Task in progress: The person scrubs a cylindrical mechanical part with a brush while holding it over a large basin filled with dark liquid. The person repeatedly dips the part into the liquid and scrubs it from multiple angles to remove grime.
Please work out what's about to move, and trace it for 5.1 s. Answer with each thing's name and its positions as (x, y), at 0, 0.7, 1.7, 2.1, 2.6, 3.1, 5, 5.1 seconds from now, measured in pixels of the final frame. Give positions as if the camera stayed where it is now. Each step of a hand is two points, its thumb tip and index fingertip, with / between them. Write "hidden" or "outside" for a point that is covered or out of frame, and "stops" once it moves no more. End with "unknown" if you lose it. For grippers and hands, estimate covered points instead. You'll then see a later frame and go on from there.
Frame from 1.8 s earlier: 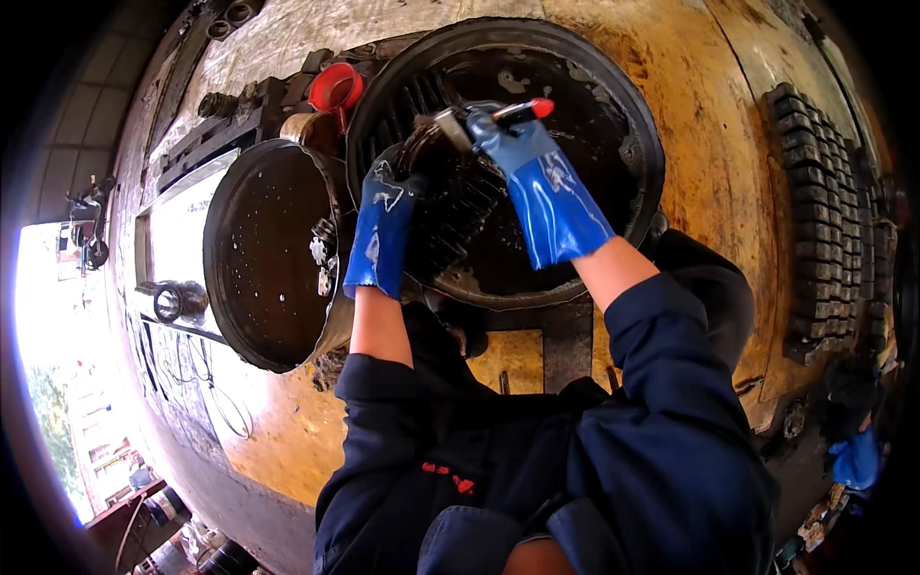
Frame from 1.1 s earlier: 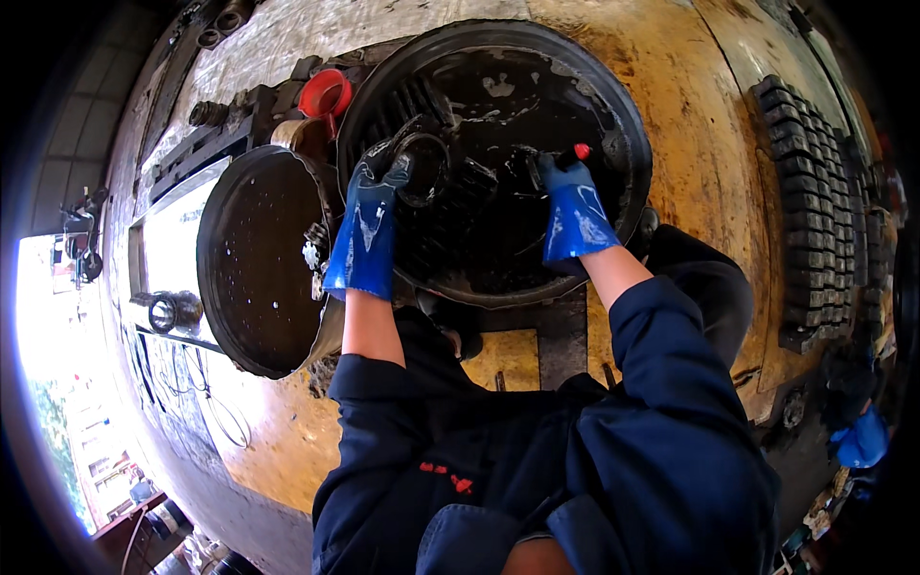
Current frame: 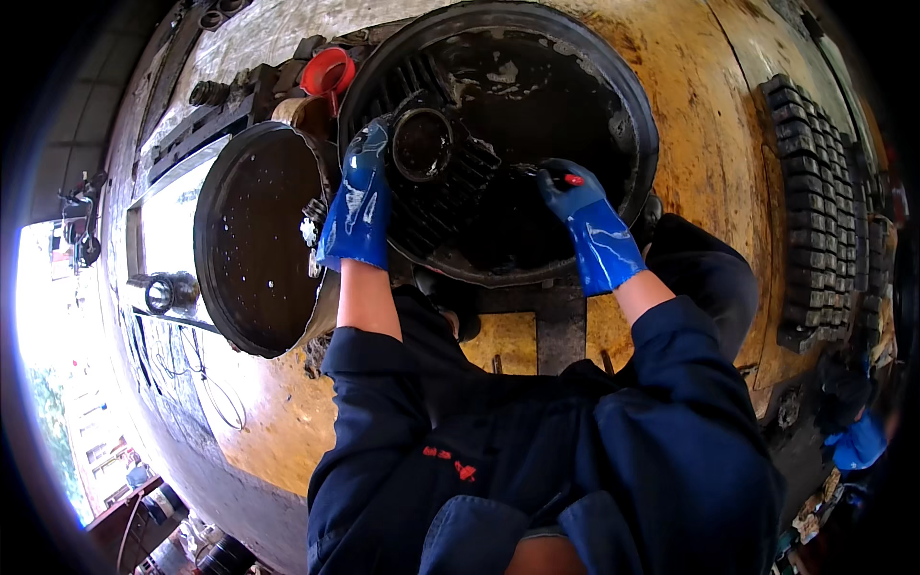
brush with red-tipped handle: (548, 175) (486, 142) (463, 156) (458, 134) (538, 162) (497, 145) (429, 138) (445, 136)
left hand: (385, 133)/(388, 120) (399, 137)/(398, 125) (379, 143)/(384, 125) (385, 143)/(389, 126) (393, 132)/(395, 119) (406, 127)/(402, 119) (387, 164)/(400, 147) (388, 163)/(402, 146)
right hand: (538, 177)/(541, 166) (471, 145)/(471, 130) (455, 137)/(449, 143) (440, 149)/(441, 145) (528, 163)/(536, 160) (475, 147)/(475, 141) (447, 152)/(455, 146) (461, 146)/(466, 139)

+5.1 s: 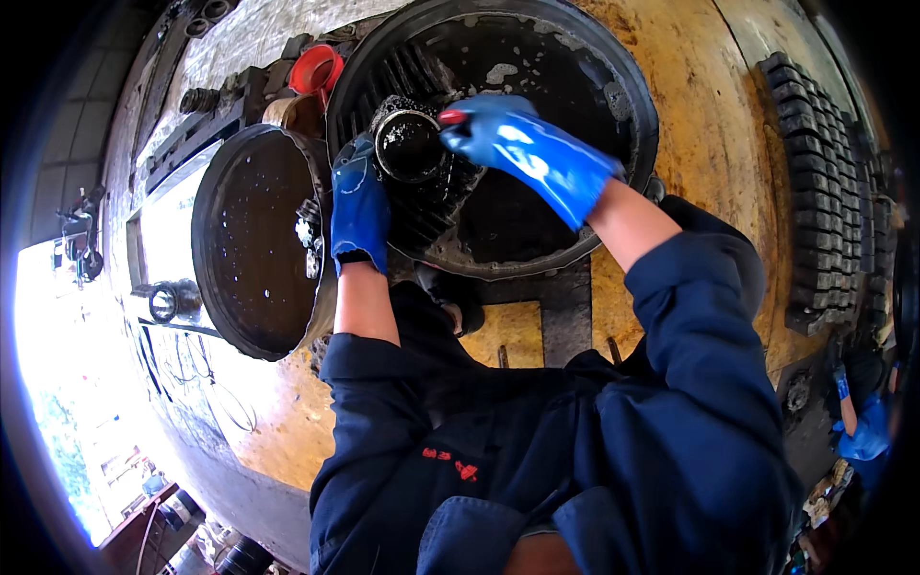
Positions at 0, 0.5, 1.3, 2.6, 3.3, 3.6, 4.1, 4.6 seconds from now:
brush with red-tipped handle: (438, 125) (454, 185) (480, 136) (559, 130) (454, 168) (511, 140) (535, 117) (508, 111)
left hand: (381, 156)/(394, 138) (381, 153)/(392, 131) (398, 141)/(393, 126) (364, 137)/(382, 128) (363, 132)/(381, 127) (363, 136)/(380, 128) (371, 133)/(383, 129) (372, 129)/(392, 130)
right hand: (456, 134)/(461, 127) (454, 166)/(425, 150) (482, 140)/(471, 124) (544, 123)/(551, 127) (436, 167)/(432, 156) (485, 151)/(483, 145) (517, 118)/(520, 114) (497, 118)/(507, 126)

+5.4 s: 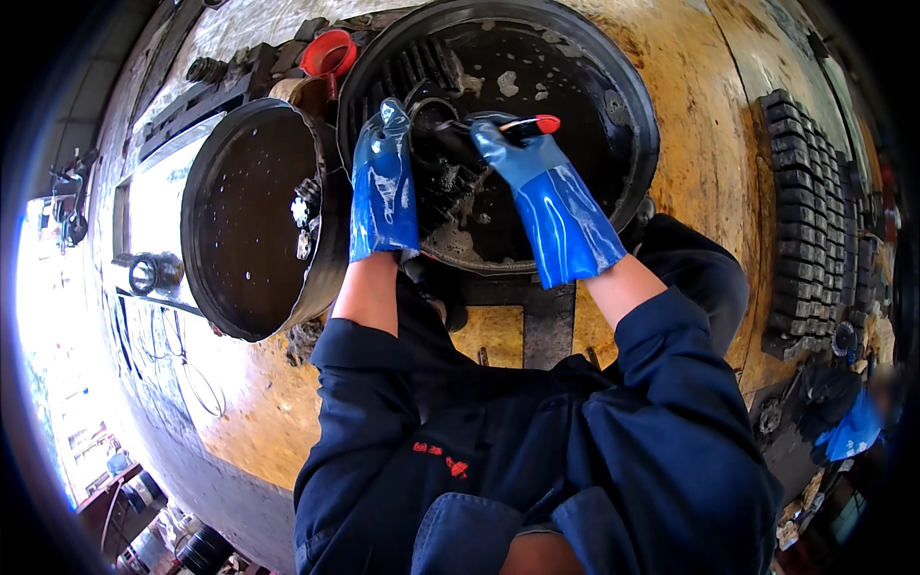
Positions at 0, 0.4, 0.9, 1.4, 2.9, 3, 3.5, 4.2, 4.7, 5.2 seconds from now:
brush with red-tipped handle: (497, 131) (473, 148) (497, 138) (545, 143) (545, 143) (545, 143) (545, 143) (547, 159) (547, 194) (560, 188)
dark cylindrical metal part: (433, 128) (438, 127) (446, 124) (460, 113) hidden hidden hidden hidden (600, 31) (600, 31)
left hand: (394, 117)/(404, 119) (412, 110)/(422, 113) (426, 119)/(417, 113) (456, 140)/(434, 114) (436, 115)/(438, 112) (435, 114)/(437, 111) (438, 116)/(438, 111) (531, 198)/(526, 168) (515, 212)/(520, 203) (476, 143)/(465, 115)
right hand: (481, 130)/(479, 130) (468, 150)/(472, 141) (501, 145)/(505, 137) (483, 143)/(503, 143) (577, 100)/(575, 100) (571, 143)/(567, 136) (541, 186)/(553, 170) (536, 163)/(540, 160) (530, 200)/(542, 203) (555, 192)/(562, 193)

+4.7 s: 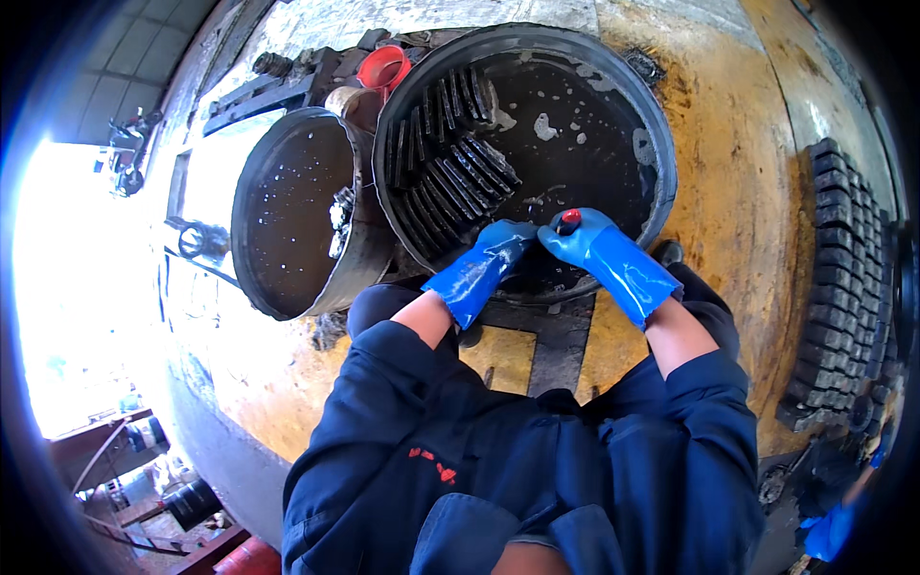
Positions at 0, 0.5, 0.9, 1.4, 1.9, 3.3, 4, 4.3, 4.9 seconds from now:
brush with red-tipped handle: (561, 230) (574, 225) (567, 235) (552, 236) (548, 238) (550, 213) (489, 123) (464, 135) (500, 148)
dark cylindrical metal part: hidden hidden hidden hidden hidden (412, 174) (423, 156) (417, 166) (420, 175)
left hand: (532, 244)/(540, 235) (497, 175)/(491, 147) (484, 168)/(494, 150) (490, 166)/(501, 145) (493, 173)/(503, 157) (392, 170)/(390, 158) (410, 182)/(407, 155) (410, 179)/(409, 155) (382, 168)/(398, 156)
right hand: (540, 234)/(556, 238) (566, 229)/(575, 231) (562, 233)/(571, 240) (550, 235)/(561, 240) (550, 242)/(559, 243) (550, 228)/(555, 220) (465, 121)/(469, 131) (448, 140)/(457, 140) (483, 145)/(484, 154)

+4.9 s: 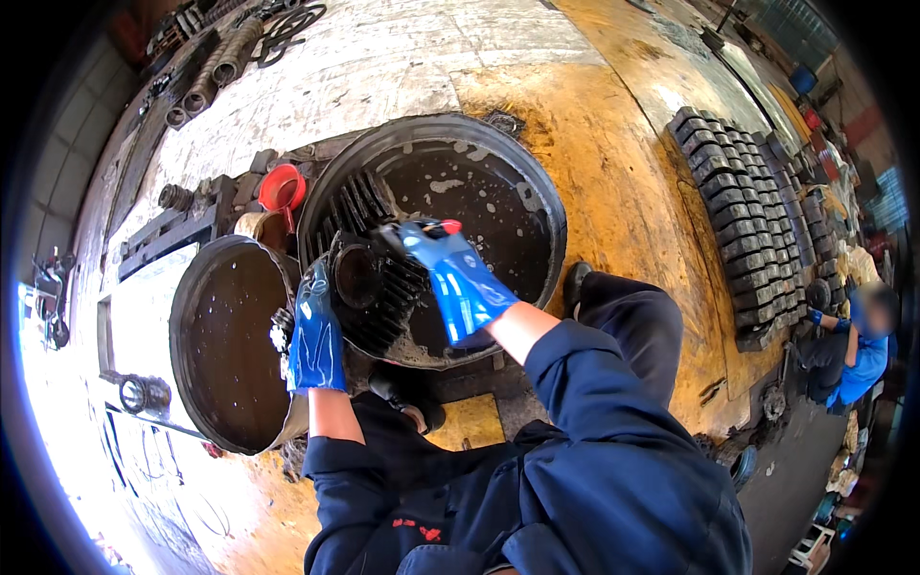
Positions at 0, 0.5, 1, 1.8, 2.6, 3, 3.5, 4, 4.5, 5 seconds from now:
brush with red-tipped handle: (415, 233) (356, 317) (450, 281) (385, 262) (399, 306) (391, 265) (504, 264) (392, 276) (378, 263) (386, 242)
right hand: (403, 233)/(404, 242) (350, 316)/(344, 301) (438, 277)/(435, 268) (383, 278)/(386, 273) (385, 280)/(366, 275) (386, 268)/(384, 257) (485, 268)/(488, 270) (381, 261)/(377, 266) (358, 275)/(361, 276) (377, 242)/(380, 252)

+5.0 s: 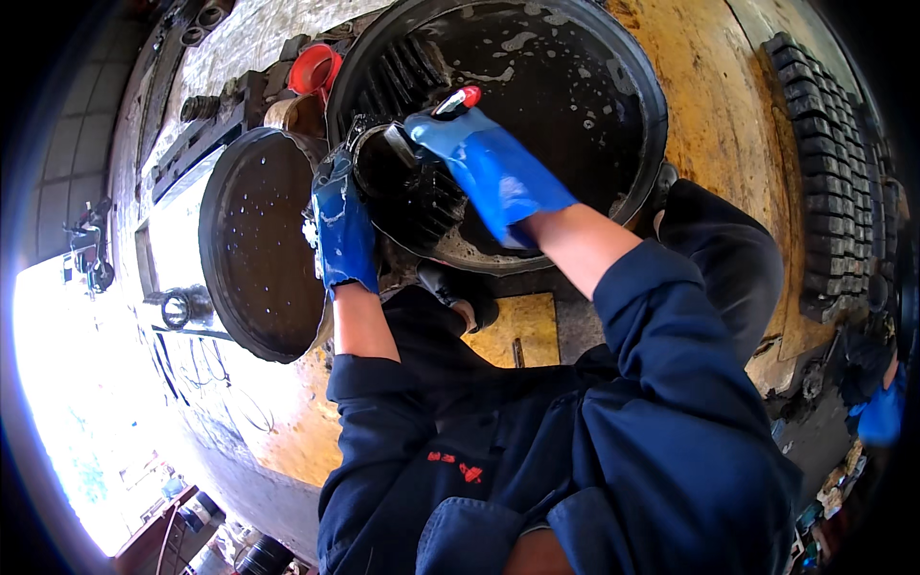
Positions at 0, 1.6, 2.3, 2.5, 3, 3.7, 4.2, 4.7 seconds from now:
brush with red-tipped handle: (431, 119) (434, 157) (514, 141) (436, 153) (506, 144) (466, 143) (490, 117) (478, 189)
left hand: (360, 169)/(364, 147) (358, 150)/(366, 144) (367, 147)/(372, 140) (369, 149)/(370, 140) (364, 147)/(364, 138) (369, 147)/(364, 137) (377, 146)/(375, 135) (374, 137)/(376, 129)
right hand: (418, 119)/(425, 131) (424, 162)/(429, 147) (504, 153)/(512, 142) (437, 157)/(426, 138) (493, 152)/(490, 145) (449, 158)/(451, 150) (471, 113)/(476, 121) (464, 189)/(468, 192)

